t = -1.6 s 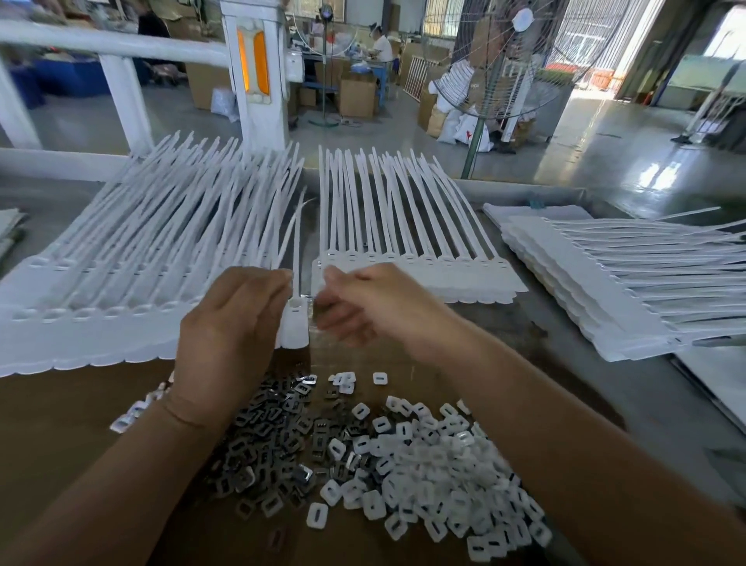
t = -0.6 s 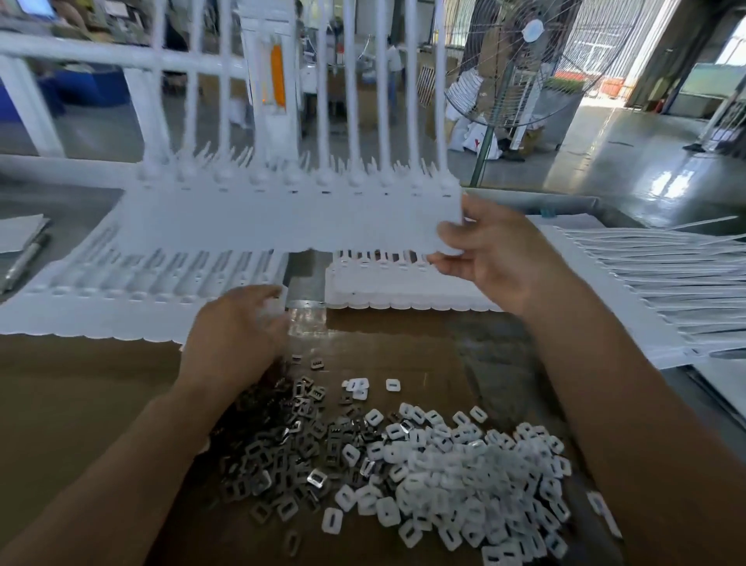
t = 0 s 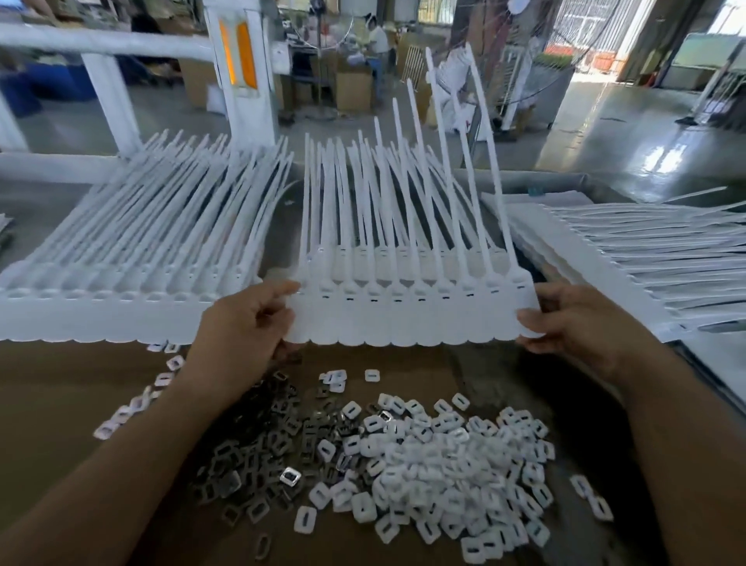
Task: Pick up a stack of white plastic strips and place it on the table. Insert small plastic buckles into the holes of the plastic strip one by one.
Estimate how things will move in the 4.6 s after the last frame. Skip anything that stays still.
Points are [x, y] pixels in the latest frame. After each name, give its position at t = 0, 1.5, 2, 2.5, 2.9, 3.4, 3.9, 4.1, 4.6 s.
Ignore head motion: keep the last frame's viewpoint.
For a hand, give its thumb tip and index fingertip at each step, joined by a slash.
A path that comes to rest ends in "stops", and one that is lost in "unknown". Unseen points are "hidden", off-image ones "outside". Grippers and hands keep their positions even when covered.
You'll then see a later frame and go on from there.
white plastic seal strip sheet: [408, 285] [414, 309] stops
left hand: [285, 302]/[300, 275] [304, 340]/[344, 327] [300, 352]/[350, 335] [302, 357]/[355, 334] [311, 357]/[364, 328] [299, 391]/[342, 381] [313, 371]/[355, 358] [315, 369]/[351, 359] [313, 372]/[355, 354]
right hand: [512, 318]/[500, 301] [440, 347]/[431, 318] [377, 376]/[371, 375] [356, 416]/[367, 412] [363, 357]/[374, 363] [320, 306]/[316, 307] [317, 315]/[318, 324] [314, 316]/[322, 325] [314, 322]/[311, 324]

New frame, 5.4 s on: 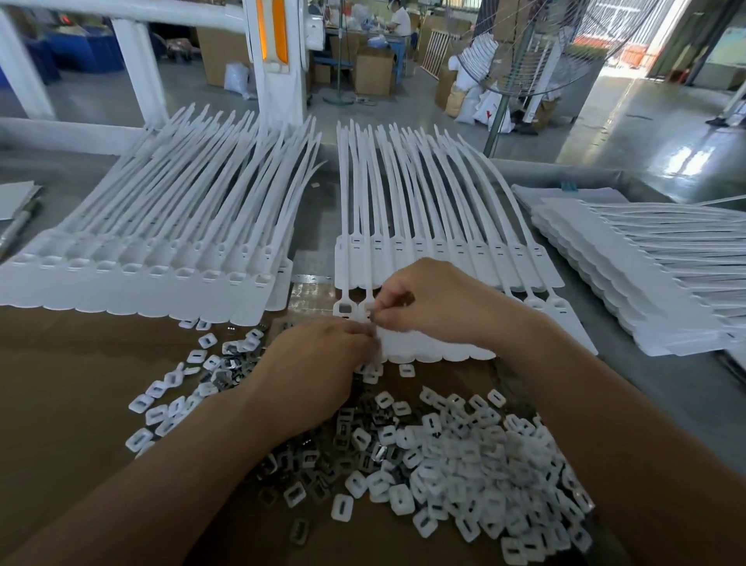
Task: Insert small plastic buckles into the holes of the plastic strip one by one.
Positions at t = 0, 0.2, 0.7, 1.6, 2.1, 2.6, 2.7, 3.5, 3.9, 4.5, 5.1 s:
right hand: [364, 316]/[363, 322] [384, 383]/[381, 382] [365, 423]/[354, 398] [380, 389]/[358, 389] [372, 407]/[374, 392] [369, 295]/[363, 294] [371, 287]/[363, 290] [360, 304]/[360, 295] [375, 373]/[378, 374] [350, 408]/[350, 404] [385, 342]/[379, 340]

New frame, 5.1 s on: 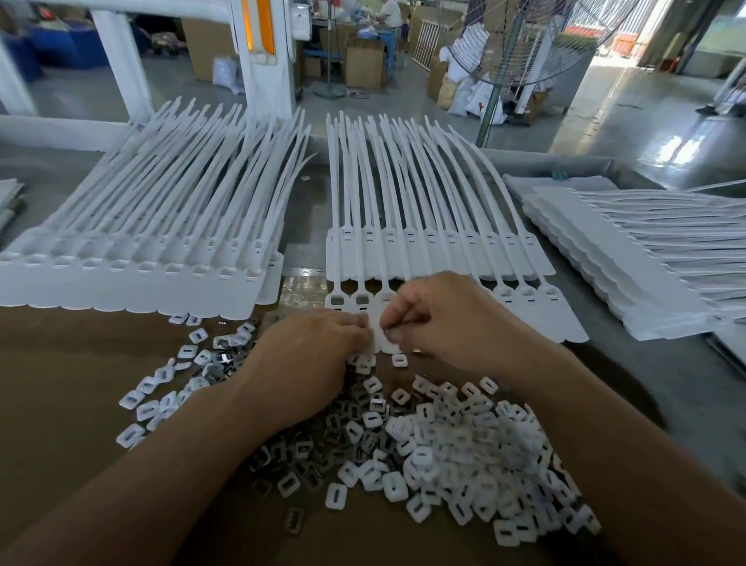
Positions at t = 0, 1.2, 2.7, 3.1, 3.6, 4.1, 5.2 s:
small metal buckle: [386, 330] [387, 302] stops
small metal buckle: hidden hidden hidden [414, 320] [409, 297] stops
left hand: [337, 343]/[387, 327] [341, 345]/[393, 317] [357, 343]/[397, 319] [343, 341]/[392, 313] [338, 345]/[389, 315] [342, 343]/[391, 315] [357, 349]/[393, 326]
right hand: [381, 336]/[375, 334] [398, 292]/[373, 287] [382, 375]/[362, 369] [405, 322]/[403, 319] [404, 293]/[396, 290] [403, 298]/[403, 289] [364, 406]/[345, 395]

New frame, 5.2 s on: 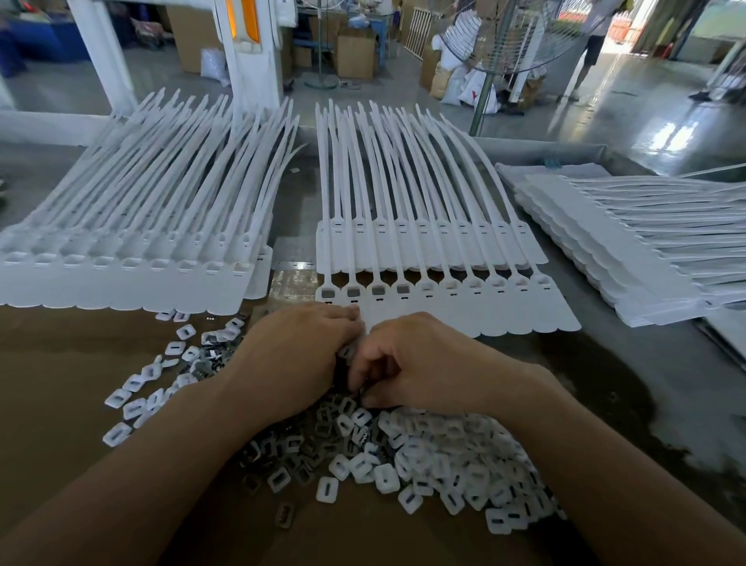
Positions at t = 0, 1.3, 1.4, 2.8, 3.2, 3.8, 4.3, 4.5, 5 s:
small metal buckle: hidden [410, 310] [424, 288] stops
small metal buckle: hidden hidden hidden hidden hidden hidden [426, 285] [458, 274] [447, 287]
left hand: [347, 342]/[383, 318] [328, 335]/[378, 306] [327, 336]/[379, 308] [326, 336]/[378, 308] [340, 333]/[384, 309] [341, 342]/[368, 343] [330, 336]/[381, 306] stops
right hand: [354, 399]/[335, 388] [407, 308]/[395, 307] [421, 285]/[413, 277] [421, 288]/[424, 271] [374, 368]/[365, 363] [353, 378]/[352, 370] [420, 286]/[410, 279] [455, 270]/[450, 267] [446, 278]/[436, 280]

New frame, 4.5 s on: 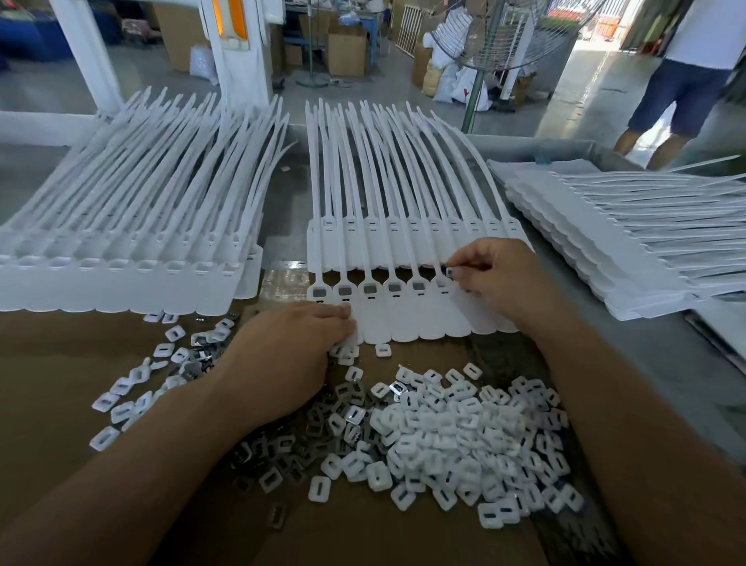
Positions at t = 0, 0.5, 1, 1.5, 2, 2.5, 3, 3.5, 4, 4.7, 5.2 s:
small metal buckle: [449, 272] [438, 285] stops
small metal buckle: hidden hidden hidden hidden hidden hidden [464, 268] [458, 286] stops
left hand: [318, 334]/[372, 302] [320, 332]/[372, 300] [319, 331]/[370, 299] [332, 328]/[377, 301] [331, 341]/[371, 316] [337, 332]/[375, 314] [322, 329]/[373, 298] [319, 332]/[373, 301] [317, 333]/[370, 301] [325, 332]/[372, 299] [324, 340]/[371, 316]
right hand: [446, 268]/[441, 265] [438, 276]/[428, 279] [437, 276]/[433, 269] [363, 363]/[348, 363] [346, 388]/[331, 386] [350, 359]/[345, 365] [463, 267]/[452, 262] [457, 282]/[447, 280] [456, 278]/[450, 274] [360, 380]/[349, 380] [345, 375]/[358, 376]

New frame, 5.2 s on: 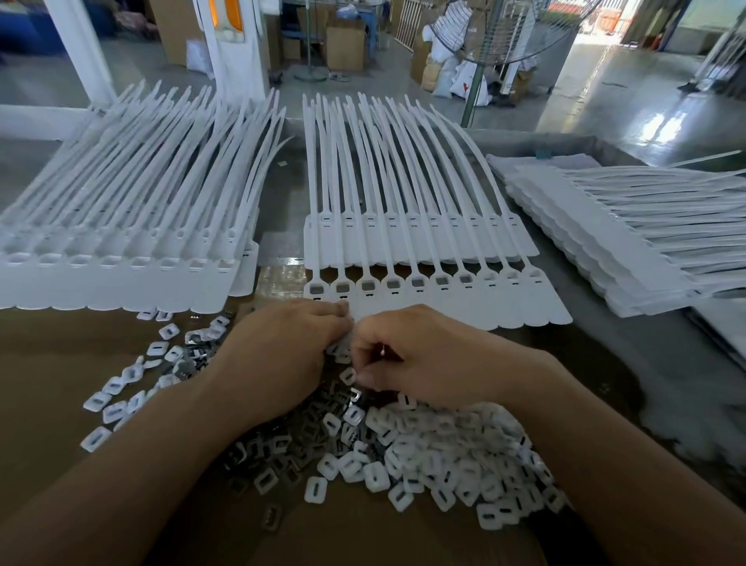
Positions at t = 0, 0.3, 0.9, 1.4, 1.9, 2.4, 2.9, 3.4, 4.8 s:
small metal buckle: hidden hidden [476, 268] [485, 281] stops
left hand: [324, 338]/[373, 312] [322, 329]/[373, 298] [316, 330]/[370, 296] [317, 329]/[371, 295] [314, 330]/[369, 297] [316, 330]/[368, 297] [320, 328]/[370, 296] [323, 332]/[373, 299] [320, 323]/[374, 293]
right hand: [346, 373]/[360, 375] [389, 315]/[393, 312] [480, 270]/[472, 262] [486, 284]/[479, 279] [482, 279]/[486, 273] [474, 271]/[469, 265] [370, 381]/[359, 380] [360, 400]/[351, 398] [519, 259]/[501, 258]

